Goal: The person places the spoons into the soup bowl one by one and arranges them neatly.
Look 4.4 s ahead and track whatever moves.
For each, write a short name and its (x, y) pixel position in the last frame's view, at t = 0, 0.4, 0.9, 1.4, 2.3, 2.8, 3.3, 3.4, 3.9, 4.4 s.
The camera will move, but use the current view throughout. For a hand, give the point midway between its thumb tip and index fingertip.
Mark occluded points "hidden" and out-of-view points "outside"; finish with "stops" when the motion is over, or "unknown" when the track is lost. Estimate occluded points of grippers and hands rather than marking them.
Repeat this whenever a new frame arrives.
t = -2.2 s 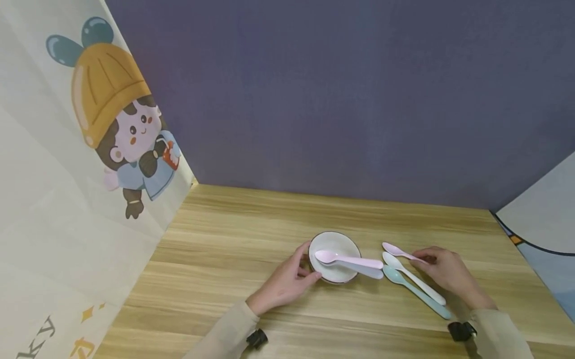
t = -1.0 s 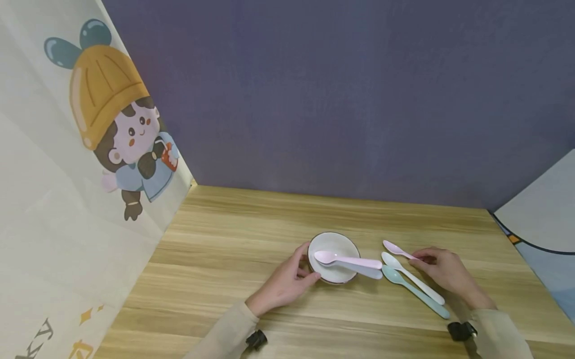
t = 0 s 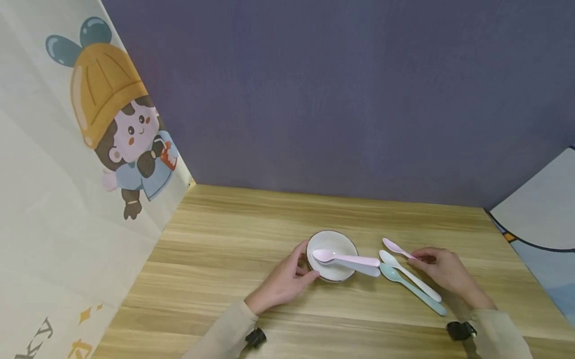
pink plastic spoon: (407, 254) (408, 254) (406, 255) (404, 255) (399, 259) (397, 259) (394, 260) (393, 259) (389, 260) (387, 258)
right hand: (414, 262) (415, 261) (413, 262) (411, 262) (406, 265) (403, 266) (400, 267) (399, 267) (396, 267) (394, 264)

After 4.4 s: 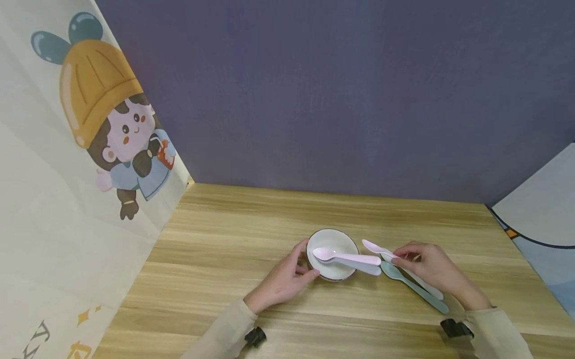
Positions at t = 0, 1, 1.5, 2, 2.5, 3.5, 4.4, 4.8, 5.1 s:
pink plastic spoon: (389, 253) (386, 250) (379, 248) (374, 251) (369, 253) (352, 252) (344, 257) stops
right hand: (397, 260) (392, 256) (385, 254) (381, 257) (375, 260) (356, 258) (349, 261) stops

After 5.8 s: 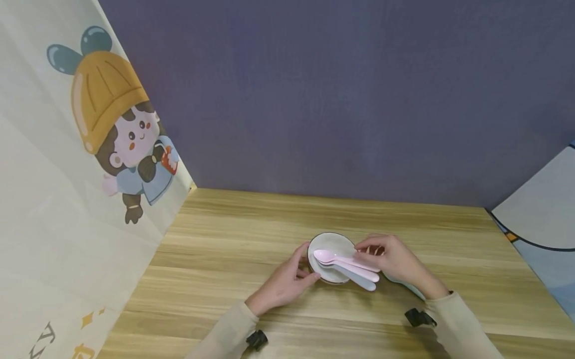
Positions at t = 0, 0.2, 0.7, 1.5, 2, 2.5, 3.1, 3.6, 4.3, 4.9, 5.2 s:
right hand: (358, 257) (362, 257) (375, 255) (389, 259) (399, 264) (408, 267) (414, 274) (414, 279) stops

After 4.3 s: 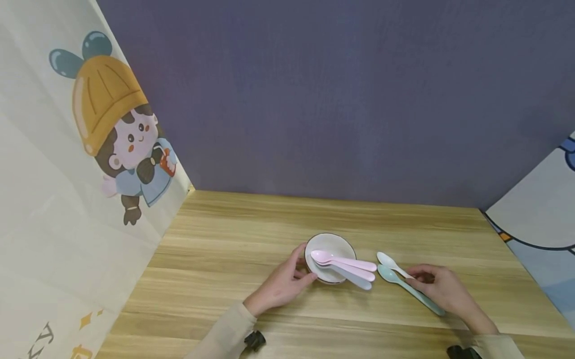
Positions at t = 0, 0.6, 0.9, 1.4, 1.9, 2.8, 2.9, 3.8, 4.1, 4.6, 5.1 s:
white plastic spoon: (406, 275) (406, 276) (407, 274) (406, 272) (404, 271) (401, 267) (401, 266) (392, 260) (388, 259) (382, 256) (379, 255)
right hand: (411, 280) (410, 281) (411, 279) (410, 277) (408, 276) (405, 272) (405, 271) (397, 264) (393, 263) (388, 260) (386, 260)

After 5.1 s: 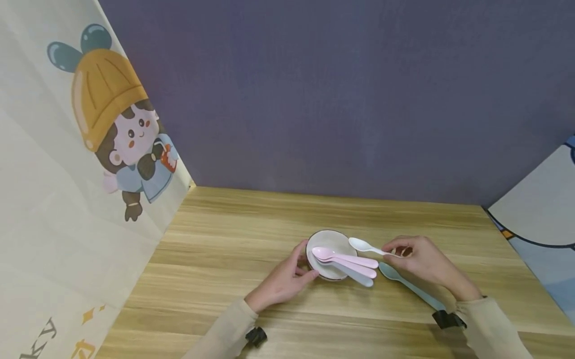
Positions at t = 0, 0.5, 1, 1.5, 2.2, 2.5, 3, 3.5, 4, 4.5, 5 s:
white plastic spoon: (381, 252) (373, 251) (364, 249) (358, 249) (350, 251) stops
right hand: (387, 257) (380, 256) (370, 255) (364, 254) (357, 256) (355, 257) (355, 256) (364, 251) (377, 249) (383, 254) (388, 262)

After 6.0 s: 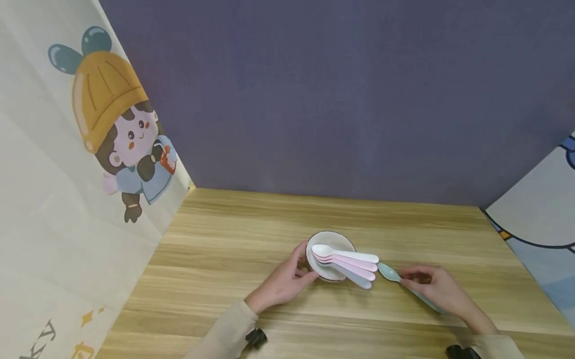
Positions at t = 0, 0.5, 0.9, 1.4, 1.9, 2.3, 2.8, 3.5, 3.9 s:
mint green plastic spoon: (411, 287) (409, 287) (409, 287) (409, 286) (409, 285) (409, 284) (409, 280) (410, 273) (412, 269)

